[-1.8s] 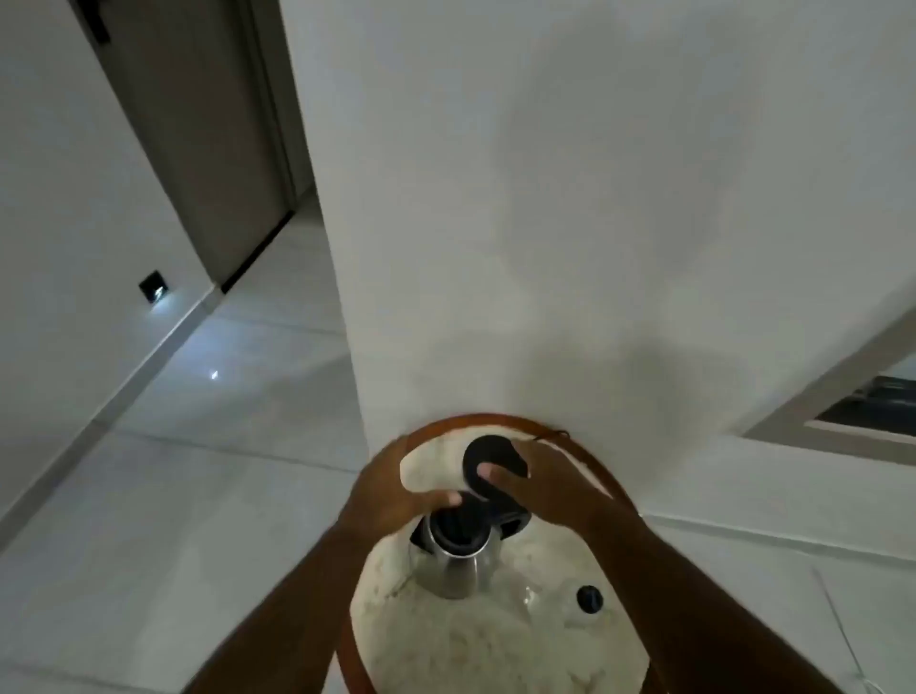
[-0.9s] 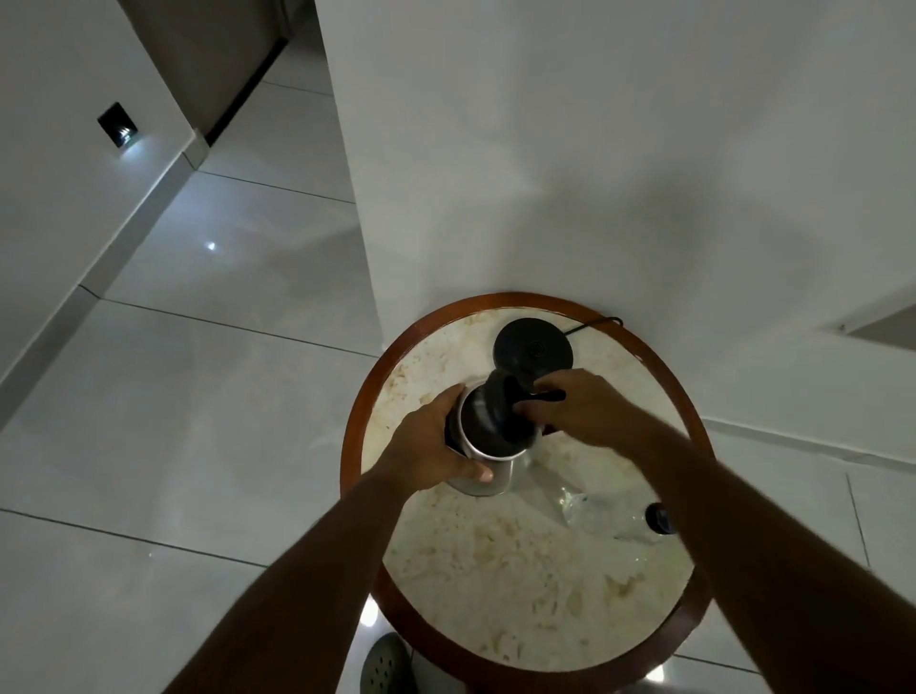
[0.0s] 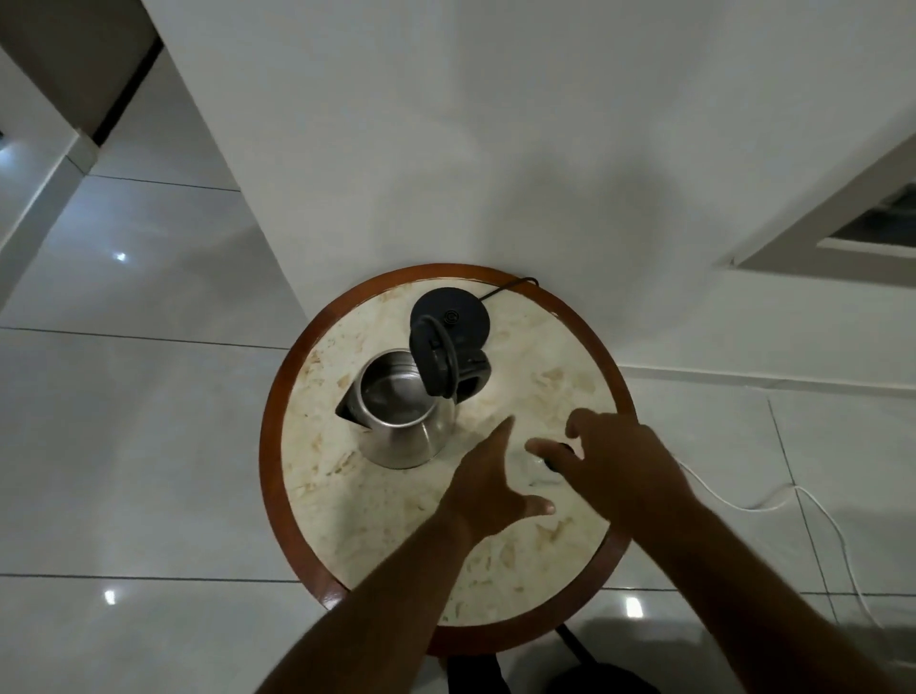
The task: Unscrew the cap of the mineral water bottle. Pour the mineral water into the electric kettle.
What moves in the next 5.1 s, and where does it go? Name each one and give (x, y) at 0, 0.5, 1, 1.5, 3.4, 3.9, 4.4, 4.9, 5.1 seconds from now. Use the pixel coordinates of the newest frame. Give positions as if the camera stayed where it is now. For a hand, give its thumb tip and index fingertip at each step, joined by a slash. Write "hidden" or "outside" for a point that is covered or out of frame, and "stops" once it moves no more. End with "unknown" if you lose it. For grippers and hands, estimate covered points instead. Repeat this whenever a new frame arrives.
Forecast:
clear plastic water bottle: (524, 465) (519, 454) (523, 459) (451, 495) hidden hidden (459, 411) (449, 520) (453, 553)
dark blue bottle cap: (558, 456) (551, 450) (554, 457) (520, 494) (488, 498) stops
left hand: (559, 504)/(514, 420) (545, 472)/(538, 446) (545, 476)/(539, 448) (483, 517)/(465, 463) (390, 434)/(366, 367) (390, 439)/(366, 368) (389, 440)/(369, 369) (393, 460)/(398, 485) (453, 492)/(454, 485)
right hand: (528, 444)/(560, 446) (546, 454)/(543, 430) (548, 460)/(538, 435) (525, 498)/(522, 501) unknown

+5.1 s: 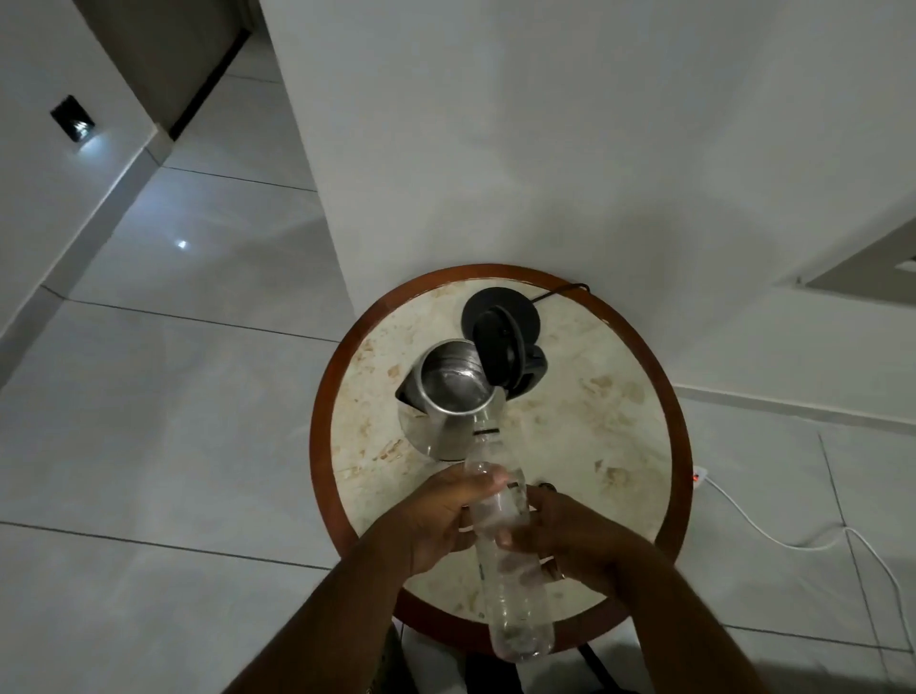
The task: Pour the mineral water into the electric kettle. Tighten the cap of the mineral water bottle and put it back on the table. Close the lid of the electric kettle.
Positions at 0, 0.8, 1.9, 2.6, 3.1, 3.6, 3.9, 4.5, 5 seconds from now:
stainless steel electric kettle: (454, 395) (454, 395) (454, 395) (454, 395) (454, 395) (454, 395) (465, 397) (458, 400) (489, 368)
clear plastic water bottle: (507, 544) (523, 495) (517, 525) (576, 438) stops
dark blue bottle cap: (545, 491) (615, 436) (616, 445) (649, 423) (655, 420) stops
left hand: (513, 482)/(509, 477) (591, 485)/(563, 434) (606, 506)/(611, 464) (563, 483)/(527, 442) (479, 462)/(446, 453) (458, 446)/(420, 400) (466, 430)/(443, 355) (464, 430)/(441, 356) (507, 377)/(489, 312)
right hand: (494, 543)/(486, 503) (610, 445)/(611, 427) (606, 438)/(607, 448) (626, 431)/(636, 411) (625, 429)/(647, 408) (646, 406)/(693, 397) (586, 313)/(603, 295) (452, 389)/(492, 334) (539, 355)/(543, 339)

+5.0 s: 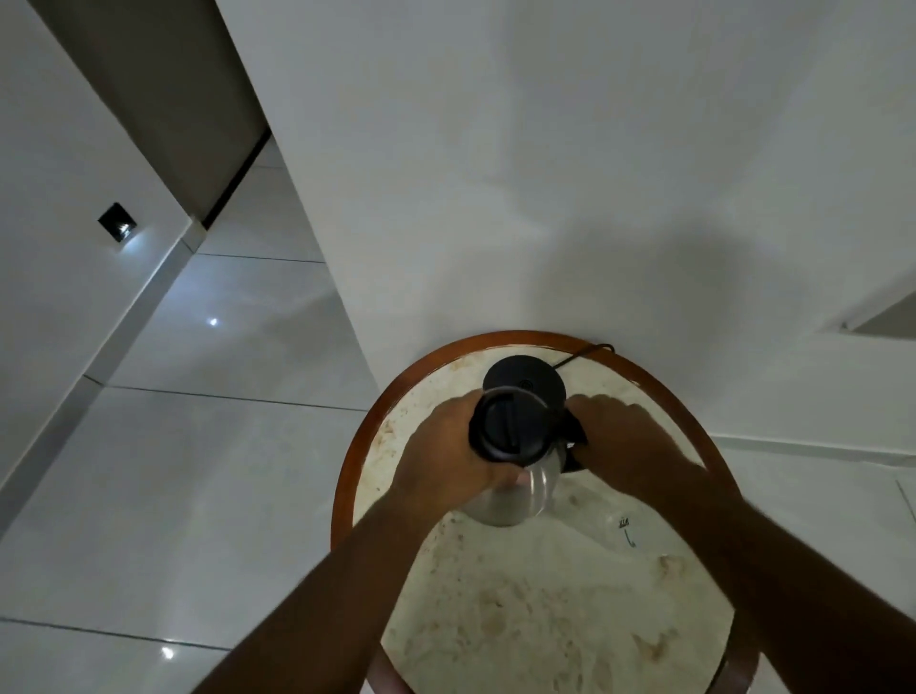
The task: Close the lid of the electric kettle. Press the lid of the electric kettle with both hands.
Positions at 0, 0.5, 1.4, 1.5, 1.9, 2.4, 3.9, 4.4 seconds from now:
stainless steel electric kettle: (514, 455) (538, 355) (539, 370) (538, 371) (541, 376) stops
left hand: (534, 474)/(509, 401) (553, 362)/(537, 315) (544, 372)/(529, 319) (543, 370)/(528, 317) (538, 339)/(523, 311) (533, 347)/(522, 309) stops
right hand: (566, 441)/(569, 422) (598, 340)/(603, 333) (582, 387)/(623, 329) (585, 383)/(624, 321) (587, 350)/(604, 320) (586, 357)/(606, 321) (578, 360)/(608, 321) (578, 359)/(608, 321)

